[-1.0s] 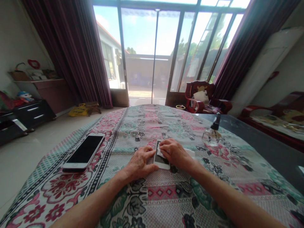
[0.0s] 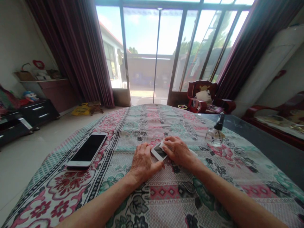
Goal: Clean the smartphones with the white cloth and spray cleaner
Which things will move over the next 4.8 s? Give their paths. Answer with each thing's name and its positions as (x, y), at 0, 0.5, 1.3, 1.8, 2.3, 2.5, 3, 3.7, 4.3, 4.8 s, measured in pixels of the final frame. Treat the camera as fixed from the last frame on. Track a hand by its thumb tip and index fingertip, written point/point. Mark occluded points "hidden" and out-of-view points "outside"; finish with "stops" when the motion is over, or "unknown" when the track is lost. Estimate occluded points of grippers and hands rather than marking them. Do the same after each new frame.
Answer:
white cloth: (178, 149) (174, 151) (176, 149) (179, 148) (170, 150) (177, 145) (177, 146) (181, 150) (181, 152) (177, 150)
left hand: (161, 162)/(153, 149) (159, 160)/(155, 149) (158, 159)/(153, 151) (159, 159)/(153, 151) (158, 158)/(153, 150) (159, 158)/(154, 147) (158, 157)/(153, 144) (156, 158)/(153, 144) (153, 157)/(153, 147) (152, 157)/(153, 146)
right hand: (163, 146)/(162, 147) (160, 149)/(157, 149) (162, 144)/(161, 147) (164, 143)/(163, 146) (158, 148)/(156, 150) (165, 142)/(163, 142) (166, 143)/(164, 144) (158, 154)/(155, 156) (158, 156)/(154, 158) (155, 152)/(151, 151)

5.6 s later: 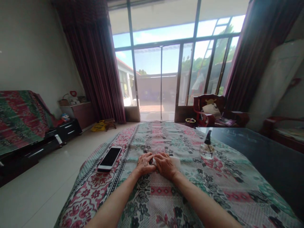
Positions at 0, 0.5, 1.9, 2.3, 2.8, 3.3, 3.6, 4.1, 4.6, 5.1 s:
white cloth: (173, 162) (176, 164) (179, 166) (186, 167) (188, 168) (188, 168) (192, 169) (189, 162) (188, 163) (193, 165)
right hand: (156, 162)/(153, 160) (158, 162)/(155, 160) (161, 161)/(159, 159) (169, 158)/(167, 156) (170, 159)/(168, 156) (171, 159)/(168, 157) (174, 157)/(172, 156) (175, 157)/(172, 155) (175, 160)/(173, 158) (176, 160)/(174, 160)

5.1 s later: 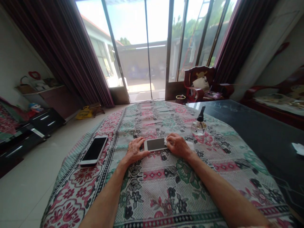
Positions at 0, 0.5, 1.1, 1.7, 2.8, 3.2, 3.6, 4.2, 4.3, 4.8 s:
white cloth: (185, 144) (183, 144) (181, 144) (182, 142) (181, 144) (174, 146) (171, 147) (174, 145) (172, 144) (162, 144)
right hand: (168, 141)/(165, 142) (166, 141)/(162, 141) (166, 142)/(163, 143) (164, 139)/(162, 140) (162, 140)/(160, 142) (155, 142)/(154, 145) (151, 150)/(149, 147) (159, 146)/(154, 146) (157, 145)/(153, 145) (149, 150)/(145, 152)

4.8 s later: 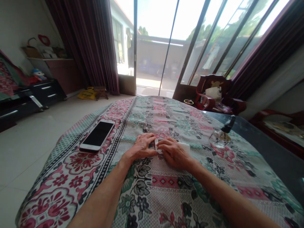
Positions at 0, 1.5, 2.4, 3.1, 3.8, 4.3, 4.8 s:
small white smartphone: (164, 144) (168, 146) (169, 147) (168, 146) (168, 146) (167, 146) (168, 150)
white cloth: (181, 148) (188, 146) (196, 146) (190, 148) (191, 151) (183, 148) (188, 150)
left hand: (157, 153)/(157, 140) (158, 149)/(158, 139) (159, 153)/(158, 139) (159, 153)/(158, 139) (159, 153)/(158, 138) (158, 154)/(158, 138) (159, 156)/(158, 146)
right hand: (163, 151)/(157, 152) (179, 144)/(173, 144) (188, 143)/(181, 144) (176, 149)/(170, 150) (177, 156)/(170, 158) (174, 149)/(171, 146) (174, 146)/(171, 147)

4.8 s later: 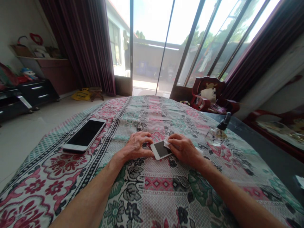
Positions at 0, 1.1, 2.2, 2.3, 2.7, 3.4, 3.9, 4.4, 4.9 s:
small white smartphone: (163, 149) (168, 148) (169, 151) (171, 147) (171, 150) (172, 149) (170, 150) (172, 145) (172, 147)
white cloth: (183, 148) (192, 158) (190, 155) (188, 160) (187, 142) (191, 146) (190, 153) (187, 156) (197, 151)
left hand: (153, 156)/(153, 145) (159, 159)/(161, 146) (160, 158)/(162, 149) (160, 159)/(161, 150) (161, 158)/(161, 152) (161, 156)/(162, 151) (161, 156)/(162, 151) (160, 155)/(162, 151) (161, 154)/(165, 145)
right hand: (169, 145)/(166, 146) (176, 150)/(174, 154) (171, 149)/(169, 151) (169, 153)/(166, 155) (173, 138)/(170, 140) (175, 141)/(172, 142) (171, 148)/(169, 150) (168, 151)/(167, 154) (181, 145)/(178, 147)

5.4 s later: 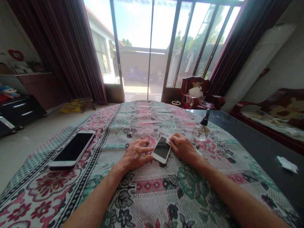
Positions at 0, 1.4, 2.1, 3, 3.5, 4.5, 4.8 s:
white cloth: (184, 146) (180, 145) (180, 145) (181, 145) (175, 144) (180, 146) (185, 145)
left hand: (152, 157)/(155, 149) (152, 157)/(155, 150) (153, 157)/(155, 150) (152, 160)/(153, 149) (152, 158)/(153, 145) (152, 155)/(153, 146) (159, 157)/(153, 147)
right hand: (170, 143)/(169, 145) (163, 145)/(159, 145) (165, 143)/(161, 144) (169, 141)/(164, 141) (163, 143)/(157, 141) (167, 144)/(162, 144) (171, 138)/(166, 136)

